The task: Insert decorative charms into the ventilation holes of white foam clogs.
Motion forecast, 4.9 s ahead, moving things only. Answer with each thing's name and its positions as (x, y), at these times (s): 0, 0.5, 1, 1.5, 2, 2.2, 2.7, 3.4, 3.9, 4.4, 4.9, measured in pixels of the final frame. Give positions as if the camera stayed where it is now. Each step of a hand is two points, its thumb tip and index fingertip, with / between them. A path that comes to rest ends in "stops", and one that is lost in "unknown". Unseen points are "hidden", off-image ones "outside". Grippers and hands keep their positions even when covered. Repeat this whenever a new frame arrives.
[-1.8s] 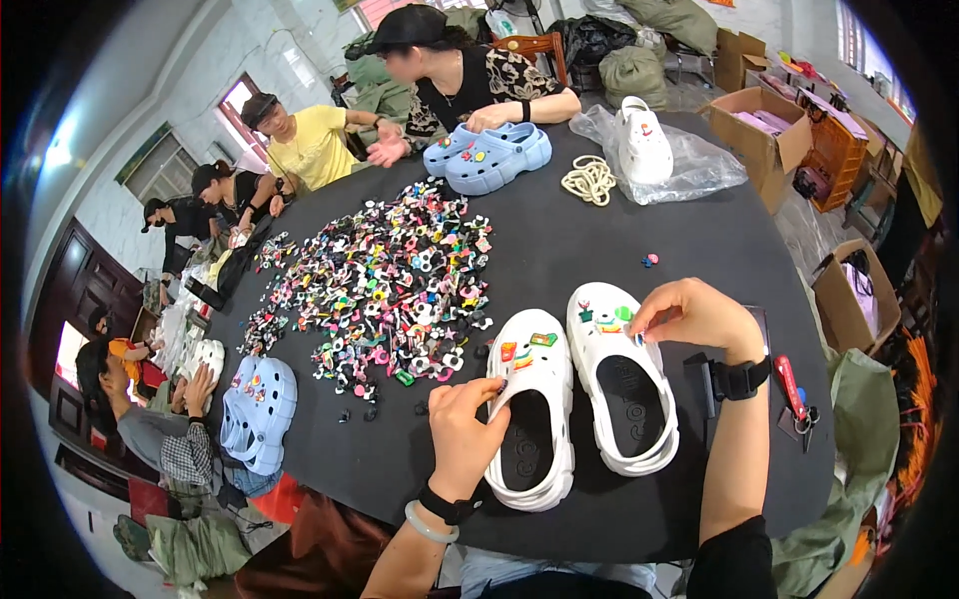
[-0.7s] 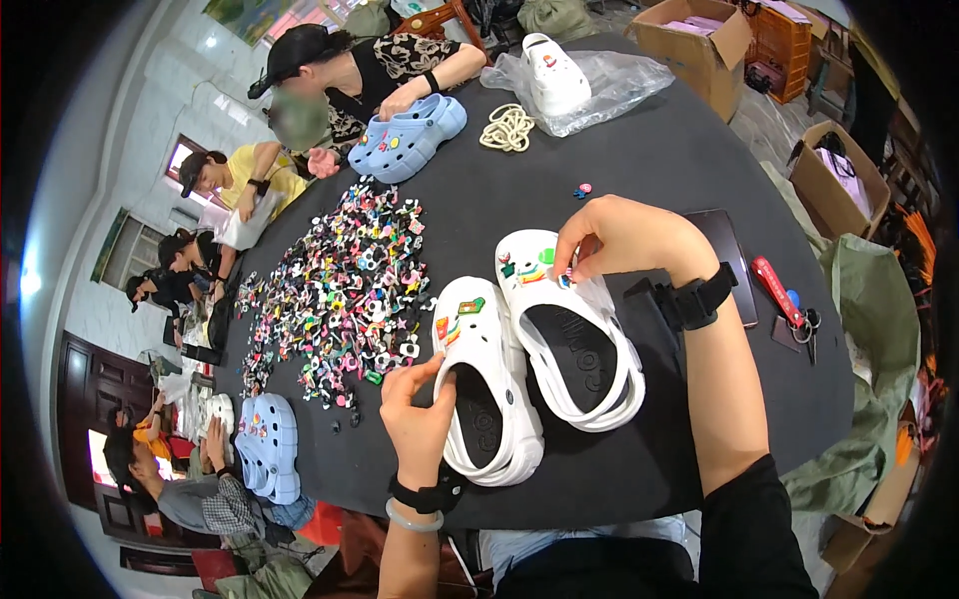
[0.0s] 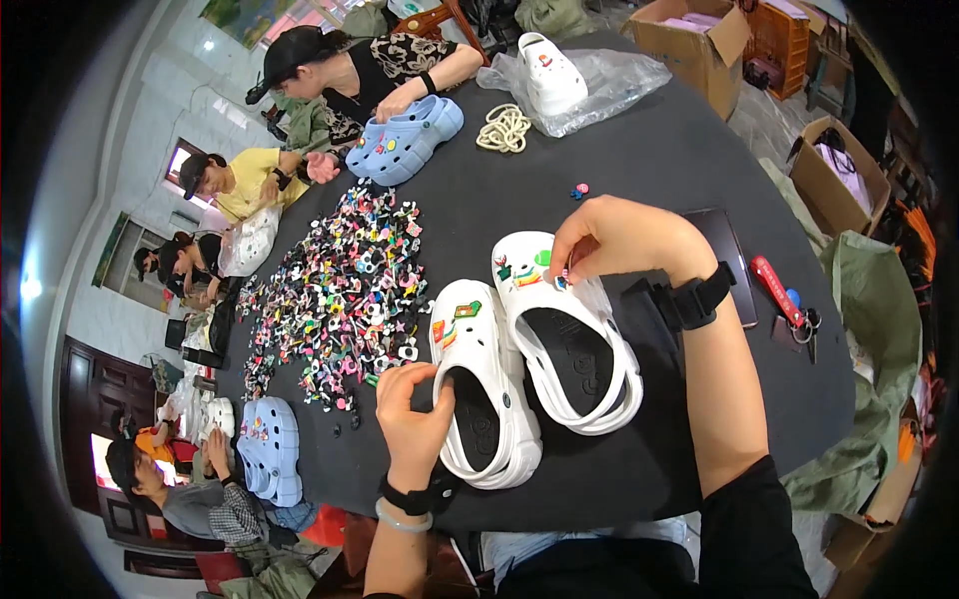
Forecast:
left hand: (443, 386)/(429, 371) (502, 356)/(498, 304) (552, 306)/(574, 272) (543, 302)/(562, 279) (545, 303)/(560, 291) (547, 303)/(561, 289) (577, 301)/(578, 293) (574, 292)/(574, 294) (578, 297)/(582, 290) (462, 411)/(459, 351) (546, 431)/(518, 350)
right hand: (571, 282)/(554, 274) (575, 285)/(556, 274) (583, 280)/(576, 268) (573, 281)/(567, 267) (575, 282)/(573, 265) (577, 282)/(579, 261) (606, 264)/(594, 252) (604, 265)/(593, 252) (612, 264)/(605, 249) (590, 254)/(584, 239) (574, 252)/(572, 234)

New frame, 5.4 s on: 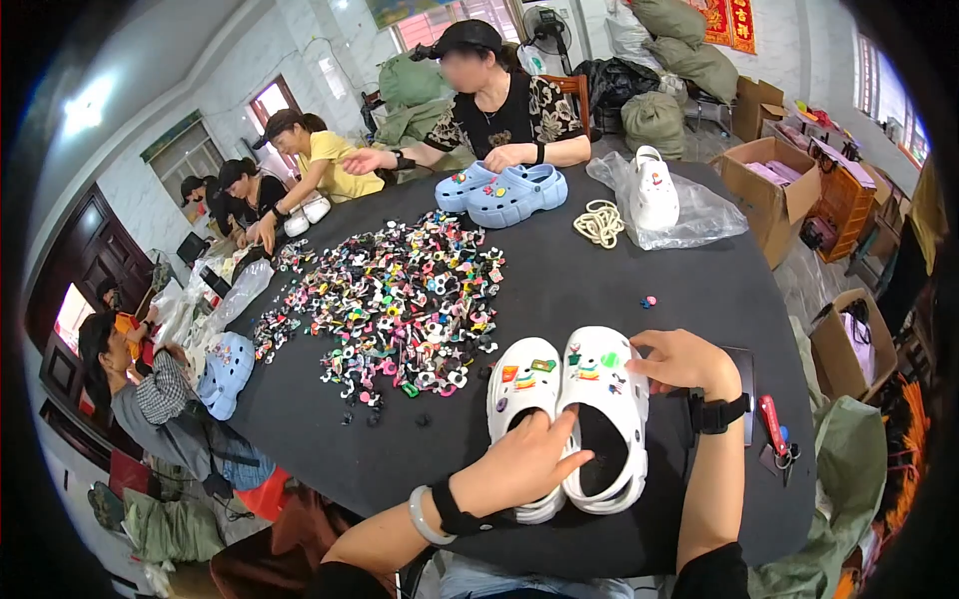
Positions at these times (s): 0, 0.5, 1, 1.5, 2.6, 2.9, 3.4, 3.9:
pair of white clogs with green round and flag charms: (566, 419) (480, 434) (350, 457) (276, 404) (264, 400) (266, 404) (261, 397) (261, 397)
left hand: (583, 460)/(572, 415) (480, 500)/(460, 443) (350, 495)/(328, 463) (264, 399)/(261, 394) (301, 440)/(287, 416) (282, 452)/(269, 425) (290, 450)/(281, 430) (394, 475)/(392, 458)
right hand: (630, 364)/(634, 349) (638, 371)/(613, 338) (632, 370)/(613, 342) (621, 375)/(606, 350) (736, 460)/(720, 426) unknown

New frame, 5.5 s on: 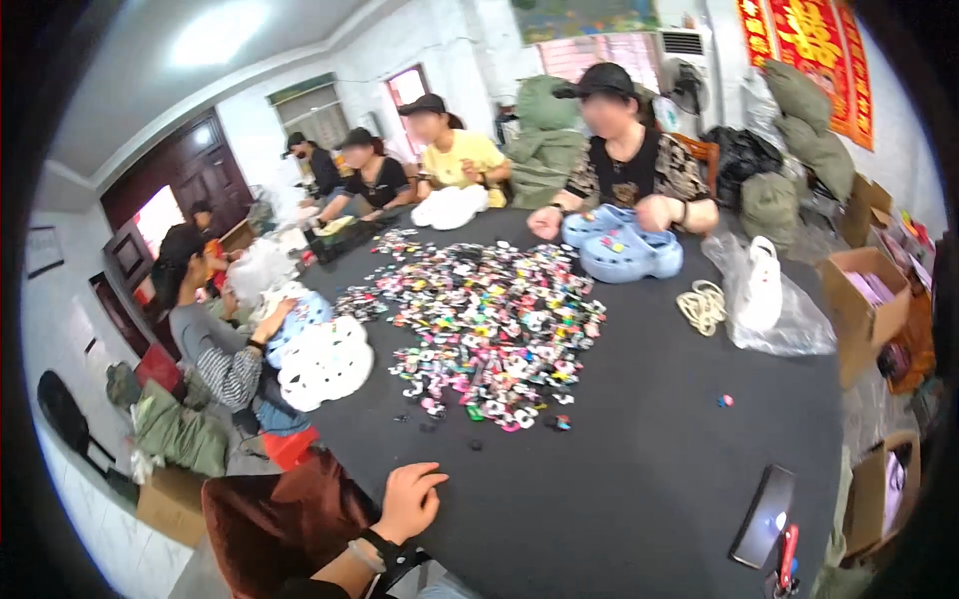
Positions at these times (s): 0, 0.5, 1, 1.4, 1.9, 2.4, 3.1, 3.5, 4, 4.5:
pair of white clogs with Mario and rainbow charms: hidden hidden hidden (695, 542) (594, 487) (586, 487) (572, 482) (574, 479) (534, 544) (506, 549)
clear plastic slipper bag: hidden hidden hidden (673, 540) (574, 491) (570, 496) (555, 489) (559, 487) (526, 542) (506, 543)
left hand: (431, 494)/(440, 479) (438, 495)/(445, 479) (436, 497)/(442, 484) (438, 493)/(443, 478) (441, 513)/(447, 493) (462, 530)/(452, 517) (488, 562)/(495, 545) (530, 566)/(523, 535) (467, 564)/(440, 539) (449, 564)/(425, 538)

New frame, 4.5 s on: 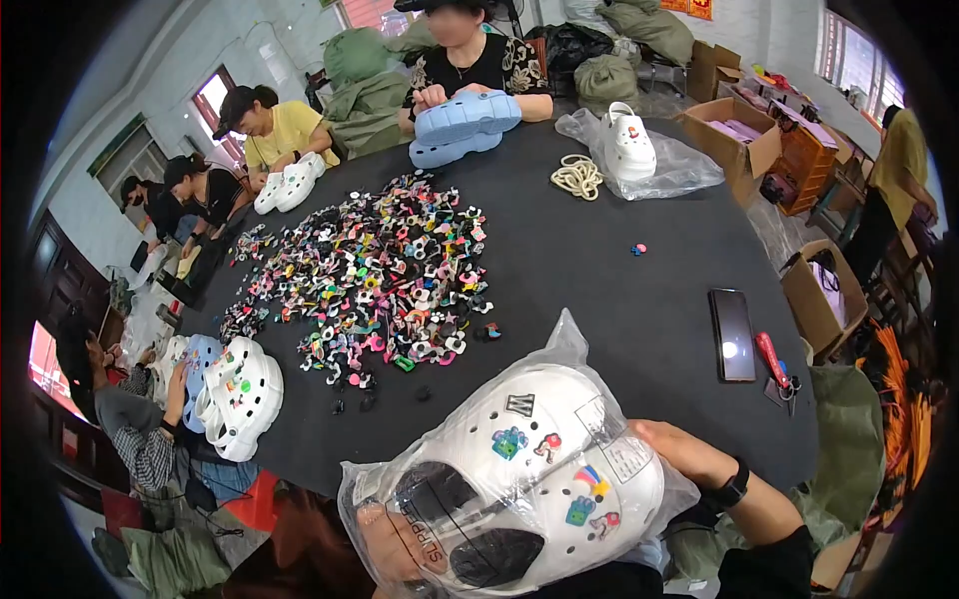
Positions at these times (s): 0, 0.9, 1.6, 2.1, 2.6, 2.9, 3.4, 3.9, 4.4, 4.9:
pair of white clogs with Mario and rainbow charms: (517, 479) (526, 478) (518, 486) (546, 482) (561, 496) (552, 492) (568, 442) (552, 443) (554, 436) (543, 483)
clear plastic slipper bag: (517, 472) (533, 470) (533, 476) (558, 471) (562, 488) (610, 472) (615, 408) (600, 392) (603, 375) (580, 444)
left hand: (482, 524)/(441, 513) (475, 531)/(436, 517) (484, 529)/(446, 512) (477, 541)/(438, 527) (491, 563)/(455, 565) (467, 550)/(437, 563) (451, 482)/(434, 514) (440, 509)/(420, 539) (442, 514)/(423, 541) (438, 561)/(418, 578)
right hand: (632, 422)/(603, 447) (645, 412)/(645, 417) (672, 450)/(667, 467) (761, 423)/(743, 432) (672, 376)/(660, 393) (711, 356)/(708, 378) (734, 396)/(727, 388) (743, 344)/(745, 347) (722, 312)/(711, 312) (645, 368)/(640, 370)

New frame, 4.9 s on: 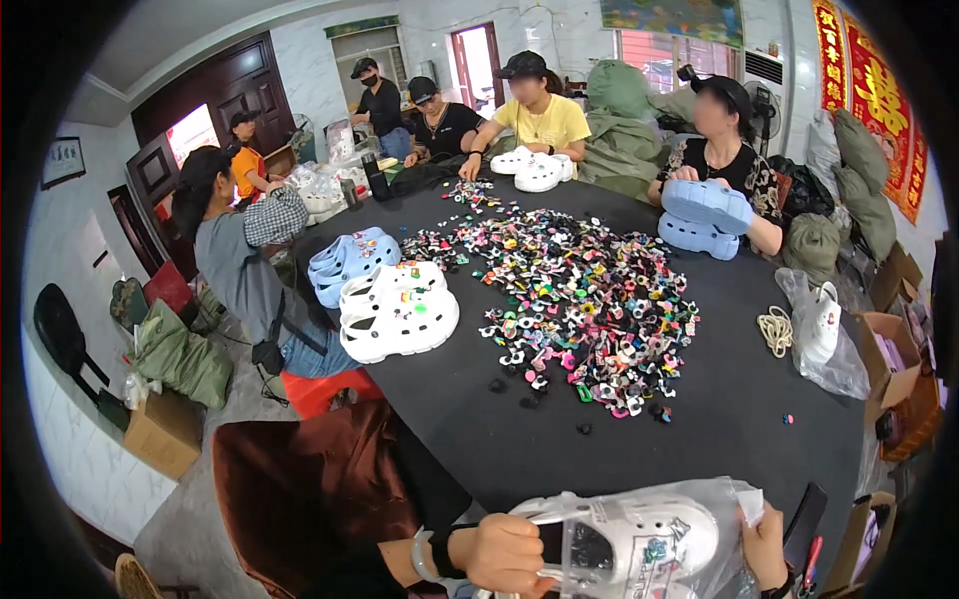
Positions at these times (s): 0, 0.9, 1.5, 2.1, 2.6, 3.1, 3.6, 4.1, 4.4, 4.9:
pair of white clogs with Mario and rainbow charms: (617, 554) (594, 508) (602, 500) (596, 547) (558, 475) (650, 428) (668, 469) (665, 474) (672, 471) (681, 471)
clear plastic slipper bag: (656, 542) (686, 501) (723, 435) (756, 456) (781, 454) (712, 511) (745, 503) (776, 464) stops
left hand: (549, 571)/(510, 575) (534, 493)/(511, 508) (529, 492)/(500, 505) (506, 533)/(477, 538) (491, 432)/(476, 460) (611, 390)/(602, 427) (670, 470)/(648, 492) (620, 521)/(643, 482) (607, 531)/(616, 515) (642, 484)/(660, 449)
right hand: (744, 513)/(739, 512) (755, 528)/(738, 525) (787, 433)/(777, 432) (843, 452)/(831, 449) (831, 483)/(834, 470) (759, 500)/(748, 486) (796, 485)/(813, 467) (669, 564)/(692, 523) (732, 521)/(732, 506) (723, 551)/(740, 510)

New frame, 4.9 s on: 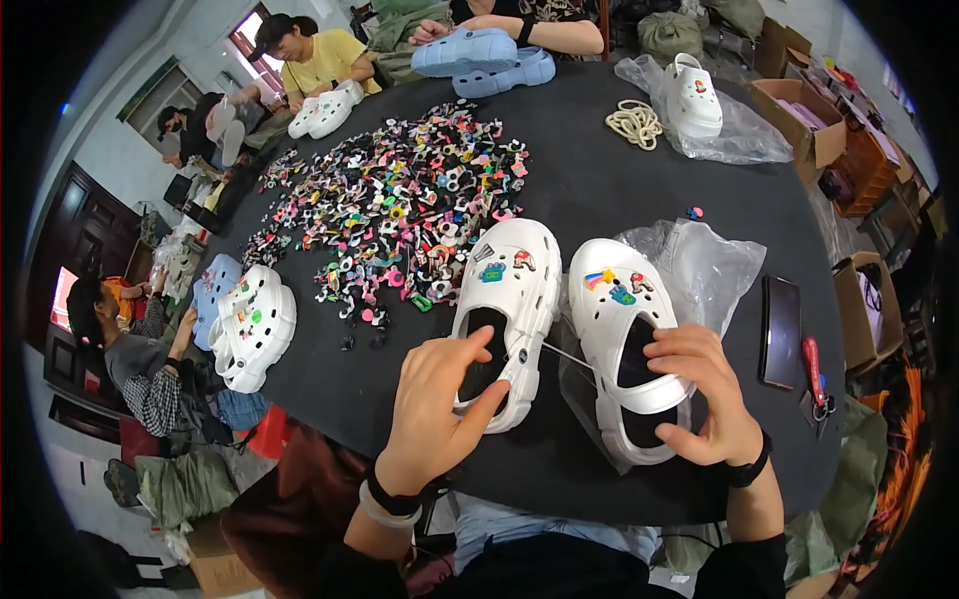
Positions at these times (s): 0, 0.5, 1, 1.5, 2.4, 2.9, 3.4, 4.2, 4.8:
pair of white clogs with Mario and rainbow charms: (566, 337) (559, 318) stops
thin white string tie: (565, 353) (539, 373) (516, 391) (515, 396) (501, 405) stops
left hand: (499, 386)/(489, 338) (521, 389)/(526, 374) (513, 404)/(520, 386) (527, 407)/(528, 394) (517, 412)/(514, 403) (512, 420)/(511, 408) (509, 422)/(510, 409) (502, 417)/(508, 405) (490, 402)/(503, 398)
right hand: (662, 427)/(655, 370) (580, 421)/(564, 394) (552, 400)/(547, 391) (546, 397)/(541, 389) (537, 409)/(528, 402) (537, 416)/(522, 407) (537, 413)/(522, 407) (540, 409)/(519, 401) (535, 411)/(522, 399)

